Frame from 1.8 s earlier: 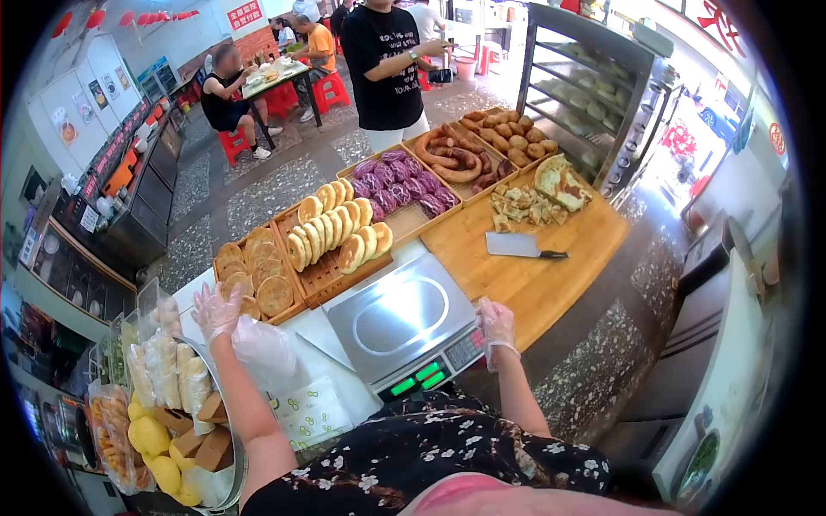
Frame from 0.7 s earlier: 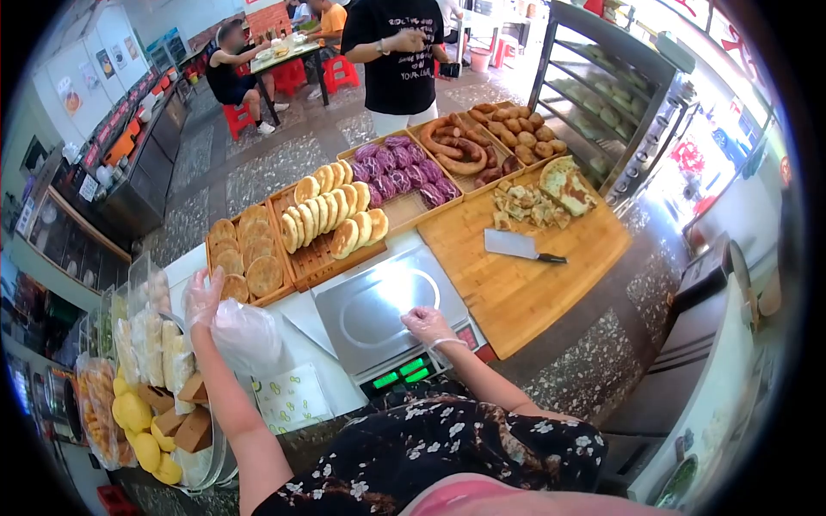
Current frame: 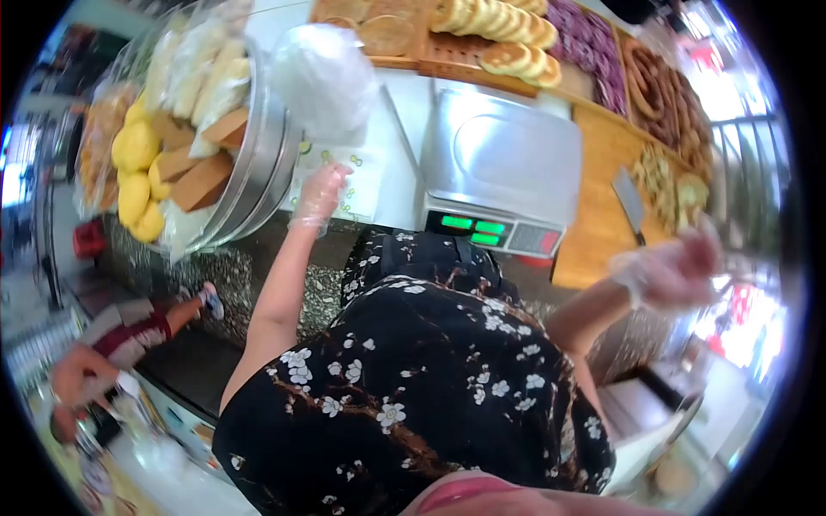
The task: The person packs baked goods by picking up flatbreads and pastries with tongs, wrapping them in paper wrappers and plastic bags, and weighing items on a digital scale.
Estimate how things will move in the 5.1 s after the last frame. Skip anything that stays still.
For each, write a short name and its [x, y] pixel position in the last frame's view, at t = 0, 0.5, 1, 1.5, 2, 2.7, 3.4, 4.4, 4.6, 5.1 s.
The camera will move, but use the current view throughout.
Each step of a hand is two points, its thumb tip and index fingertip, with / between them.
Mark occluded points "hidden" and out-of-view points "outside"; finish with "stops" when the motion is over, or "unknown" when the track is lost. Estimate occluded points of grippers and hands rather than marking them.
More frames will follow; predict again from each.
metal slotted tongs: [401, 135] [401, 135] [406, 114] [603, 210] [675, 349] [695, 279] [686, 261] [698, 261] [692, 258] [688, 256]
white paper wrapper with green print: [341, 183] [343, 170] [348, 174] [416, 263] [641, 302] [654, 268] [664, 272] [668, 270] [662, 266] [660, 265]
left hand: [343, 181]/[346, 177] [366, 176]/[360, 168] [364, 181]/[361, 177] [406, 248]/[400, 242] [618, 282]/[616, 278] [641, 247]/[637, 243] [643, 263]/[645, 257] [645, 272]/[653, 243] [640, 270]/[647, 241] [640, 265]/[647, 243]
right hand: [697, 261]/[701, 237] [402, 145]/[427, 122] [407, 149]/[413, 141] [557, 248]/[555, 244] [645, 353]/[644, 356] [678, 298]/[677, 296] [681, 275]/[680, 270] [690, 271]/[696, 262] [685, 270]/[691, 260] [684, 268]/[691, 252]

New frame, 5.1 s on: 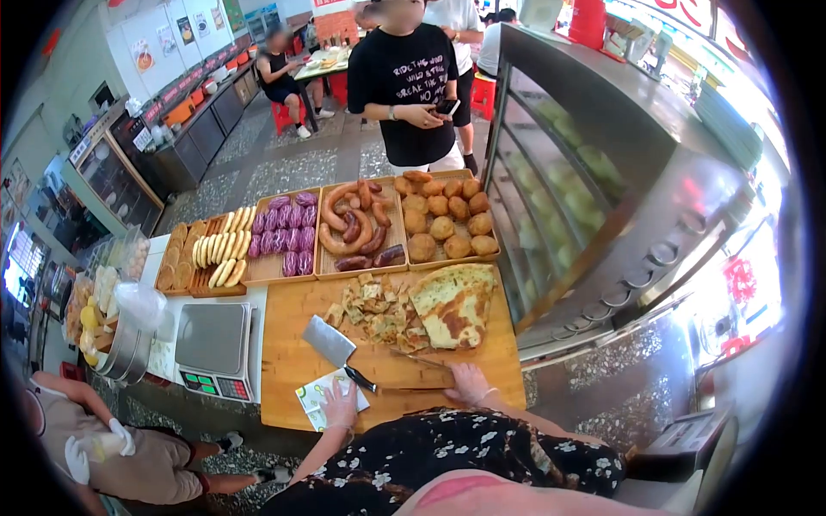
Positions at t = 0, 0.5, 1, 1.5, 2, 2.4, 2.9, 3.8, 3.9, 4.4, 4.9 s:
left hand: [352, 407]/[352, 383] [353, 395]/[352, 394] [361, 392]/[356, 391] [361, 396]/[333, 379] [361, 395]/[330, 378] [328, 324]/[325, 317] [373, 358]/[366, 353] [407, 369]/[401, 377] [407, 366]/[399, 376] [408, 370]/[401, 380] [364, 406]/[355, 386]
right hand: [447, 389]/[450, 365] [445, 388]/[453, 367] [445, 388]/[455, 368] [444, 388]/[455, 368] [442, 388]/[454, 368] [465, 294]/[459, 299] [417, 370]/[414, 342] [429, 342]/[444, 346] [451, 355]/[457, 335] [709, 267]/[646, 182] [625, 241]/[639, 202]

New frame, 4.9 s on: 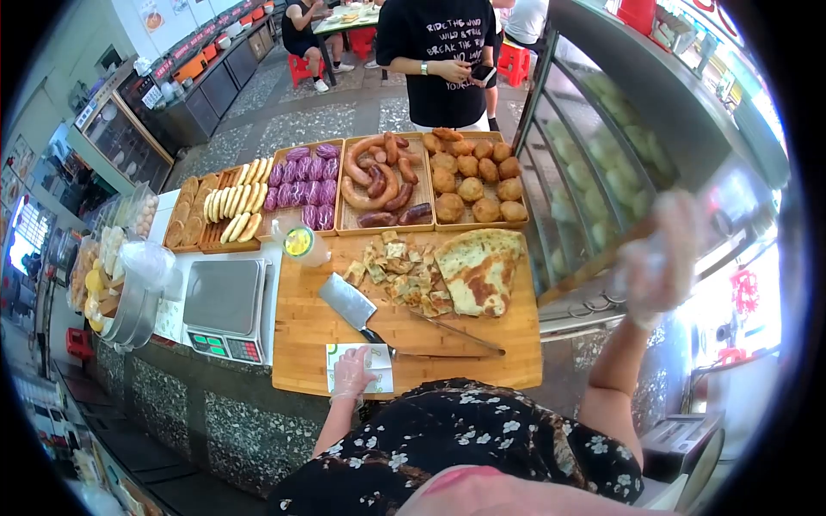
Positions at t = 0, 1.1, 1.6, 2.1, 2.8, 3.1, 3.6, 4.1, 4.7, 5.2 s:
left hand: [376, 374]/[368, 353] [373, 367]/[369, 363] [373, 367]/[368, 362] [372, 367]/[368, 362] [372, 365]/[368, 361] [372, 365]/[369, 361] [371, 365]/[369, 362] [486, 239]/[494, 183] [401, 350]/[400, 318] [489, 294]/[501, 255]
right hand: [664, 243]/[681, 205] [447, 326]/[456, 303] [460, 360]/[468, 329] stops

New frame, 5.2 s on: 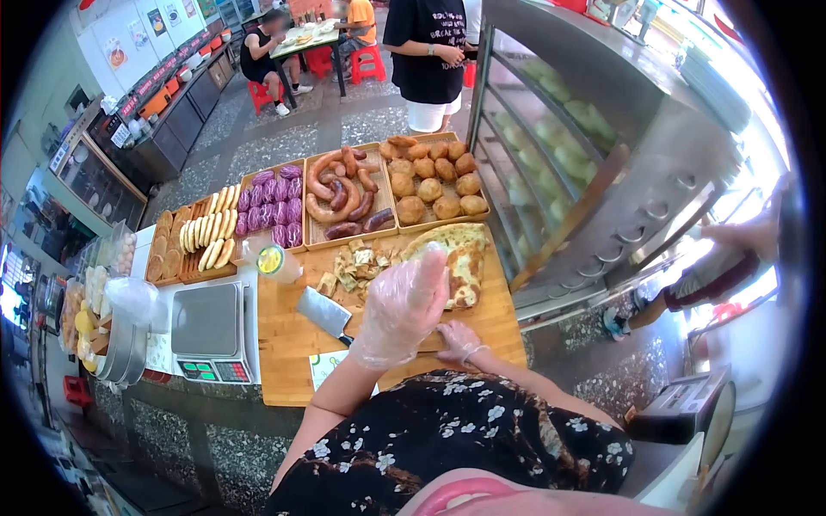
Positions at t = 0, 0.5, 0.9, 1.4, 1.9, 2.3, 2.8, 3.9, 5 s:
metal slotted tongs: [427, 346] [427, 346] [427, 346] [427, 346] [427, 346] [427, 346] [431, 348] [648, 414] [745, 300]
white paper wrapper with green print: [336, 373] [336, 373] [336, 373] [336, 373] [336, 373] [336, 373] [346, 374] [590, 404] [710, 312]
left hand: [436, 274]/[431, 230] [405, 225]/[412, 245] [387, 333]/[366, 304] [359, 376]/[345, 357] [358, 375]/[345, 356] [358, 376]/[346, 357] [358, 374]/[354, 371] [567, 394]/[564, 391] [691, 321]/[690, 320]
right hand: [438, 354]/[441, 329] [436, 352]/[441, 327] [436, 353]/[442, 327] [435, 353]/[441, 328] [435, 353]/[441, 327] [436, 352]/[442, 329] [446, 359]/[449, 346] [577, 410]/[579, 413] [698, 327]/[696, 329]

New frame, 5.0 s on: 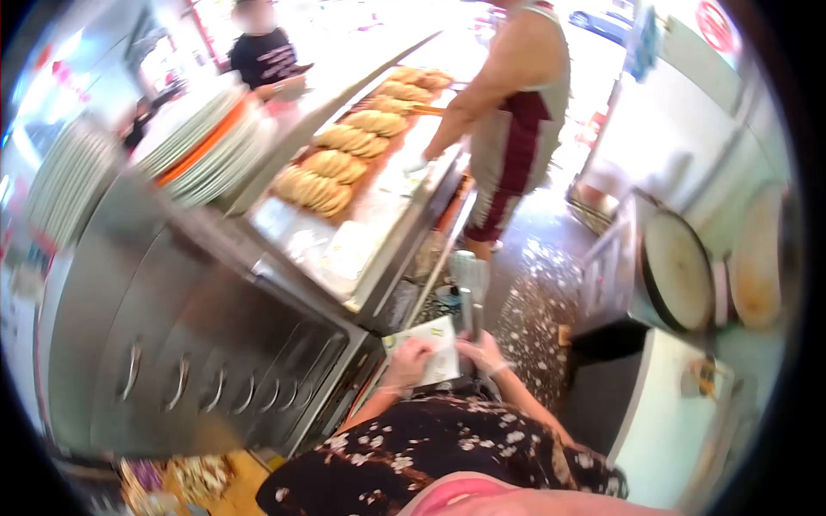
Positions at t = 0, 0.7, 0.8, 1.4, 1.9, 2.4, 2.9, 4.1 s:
metal slotted tongs: [470, 307] [403, 248] [399, 261] [397, 240] [500, 80] [397, 257] [408, 255] [408, 251]
white paper wrapper with green print: [423, 353] [417, 288] [418, 294] [407, 293] [405, 315] [414, 307] [414, 309] [399, 289]
left hand: [429, 354]/[427, 352] [423, 283]/[420, 283] [421, 287]/[418, 286] [411, 284]/[410, 284] [407, 305]/[406, 306] [409, 292]/[408, 293] [418, 304]/[417, 306] [401, 276]/[400, 280]
right hand: [455, 345]/[461, 341] [429, 279]/[423, 271] [429, 274]/[420, 270] [419, 258]/[421, 252] [447, 121]/[454, 122] [415, 255]/[422, 241] [431, 271]/[434, 257] [433, 265]/[428, 254]

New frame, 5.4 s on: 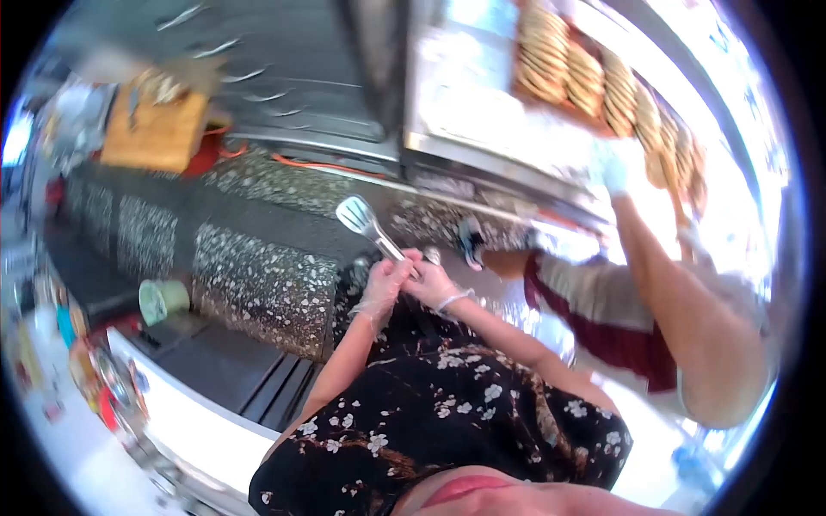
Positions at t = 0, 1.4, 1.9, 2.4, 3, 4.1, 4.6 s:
metal slotted tongs: [381, 239] [65, 165] [84, 101] [87, 92] [92, 76] [91, 106] [92, 140]
white paper wrapper with green print: hidden [76, 133] [76, 133] [76, 133] [79, 137] [87, 118] [83, 124]
round golden flatbread: hidden [108, 66] [108, 66] [108, 66] [108, 66] [105, 85] [102, 130]
left hand: [407, 261]/[416, 258] [60, 196]/[61, 192] [74, 129]/[76, 126] [86, 132]/[86, 130] [86, 141]/[87, 141] [97, 119]/[97, 118] [94, 124]/[93, 123]
right hand: [399, 282]/[404, 270] [64, 176]/[70, 174] [81, 108]/[85, 113] [83, 98]/[88, 103] [90, 79]/[94, 85] [88, 117]/[91, 123] [86, 152]/[90, 155]

